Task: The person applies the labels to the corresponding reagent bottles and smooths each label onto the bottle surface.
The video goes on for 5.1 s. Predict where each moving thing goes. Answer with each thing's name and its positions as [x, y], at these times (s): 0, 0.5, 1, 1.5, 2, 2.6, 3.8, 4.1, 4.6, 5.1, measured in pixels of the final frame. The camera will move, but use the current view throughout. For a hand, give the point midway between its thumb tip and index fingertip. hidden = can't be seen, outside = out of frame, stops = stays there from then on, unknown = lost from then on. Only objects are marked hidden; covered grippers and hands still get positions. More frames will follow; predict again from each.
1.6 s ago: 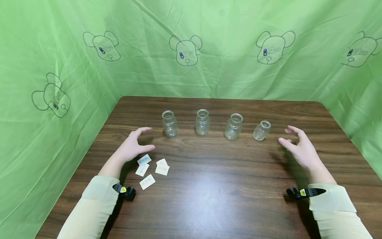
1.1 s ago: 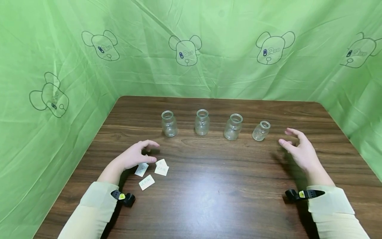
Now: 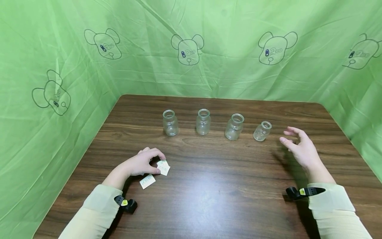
white adhesive label: [164, 169] [164, 165] [163, 159] [167, 147] [180, 142] [197, 140] [215, 141] [215, 140] hidden hidden
left hand: [161, 168] [162, 166] [160, 160] [164, 148] [178, 143] [195, 141] [214, 143] [214, 144] stops
right hand: [287, 133] [287, 134] [285, 133] [276, 136] [259, 142] [237, 143] [218, 145] stops

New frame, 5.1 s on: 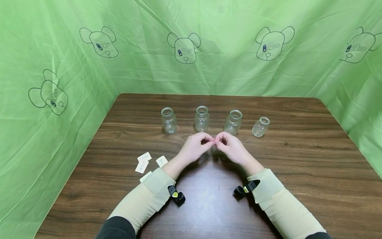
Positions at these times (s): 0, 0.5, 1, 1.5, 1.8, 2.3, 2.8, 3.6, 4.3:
white adhesive label: hidden hidden [211, 142] [209, 142] [204, 142] [194, 139] [188, 136] [189, 135] [202, 134]
pale blue backing paper: hidden hidden [215, 141] [219, 142] [227, 143] [245, 148] [258, 153] [270, 162] [270, 162]
left hand: [214, 143] [211, 143] [205, 143] [201, 144] [196, 143] [185, 140] [180, 138] [181, 137] [194, 136]
right hand: [216, 144] [215, 145] [219, 144] [227, 144] [233, 145] [252, 150] [268, 154] [281, 157] [253, 143]

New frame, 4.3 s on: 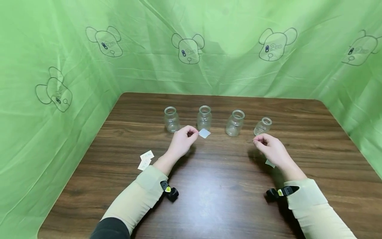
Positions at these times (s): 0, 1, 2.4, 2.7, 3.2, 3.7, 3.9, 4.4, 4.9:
white adhesive label: [204, 133] [225, 142] [236, 140] [246, 141] [259, 140] [263, 135] stops
left hand: [197, 134] [221, 143] [230, 142] [240, 143] [253, 141] [259, 135] stops
right hand: [254, 142] [227, 144] [242, 142] [252, 142] [264, 143] [269, 138] stops

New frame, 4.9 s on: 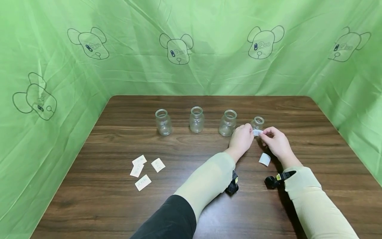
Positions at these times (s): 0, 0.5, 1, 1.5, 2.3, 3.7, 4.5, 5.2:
right hand: [263, 135] [263, 133] [259, 126] [261, 129] [264, 130] [260, 133] [264, 128] [261, 130]

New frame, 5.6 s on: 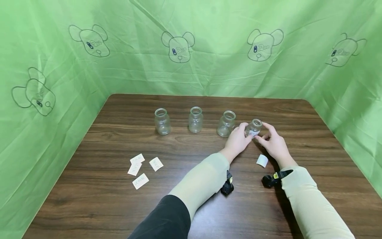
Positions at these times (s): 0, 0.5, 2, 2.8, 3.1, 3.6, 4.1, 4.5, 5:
white adhesive label: [156, 164] [156, 164] [156, 164] [156, 164] [156, 164] [156, 161] [157, 160] [160, 154] [167, 146]
left hand: [251, 131] [250, 132] [201, 132] [168, 143] [164, 156] [161, 162] [159, 164] [162, 156] [168, 148]
right hand: [260, 130] [266, 128] [261, 135] [260, 138] [259, 140] [257, 141] [257, 141] [257, 141] [251, 141]

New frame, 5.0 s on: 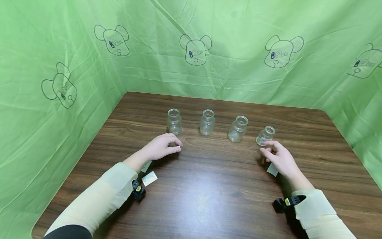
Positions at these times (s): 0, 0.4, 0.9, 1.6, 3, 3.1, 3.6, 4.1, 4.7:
white adhesive label: [178, 146] [185, 144] [198, 141] [223, 140] [228, 143] [228, 143] [228, 147] [225, 144] [222, 143]
pale blue backing paper: hidden hidden hidden hidden hidden hidden [229, 147] [232, 145] [251, 149]
left hand: [179, 148] [186, 146] [199, 142] [221, 141] [227, 146] [228, 146] [226, 147] [219, 144] [215, 142]
right hand: [263, 147] [256, 146] [242, 146] [227, 146] [228, 147] [228, 148] [231, 150] [238, 150] [259, 152]

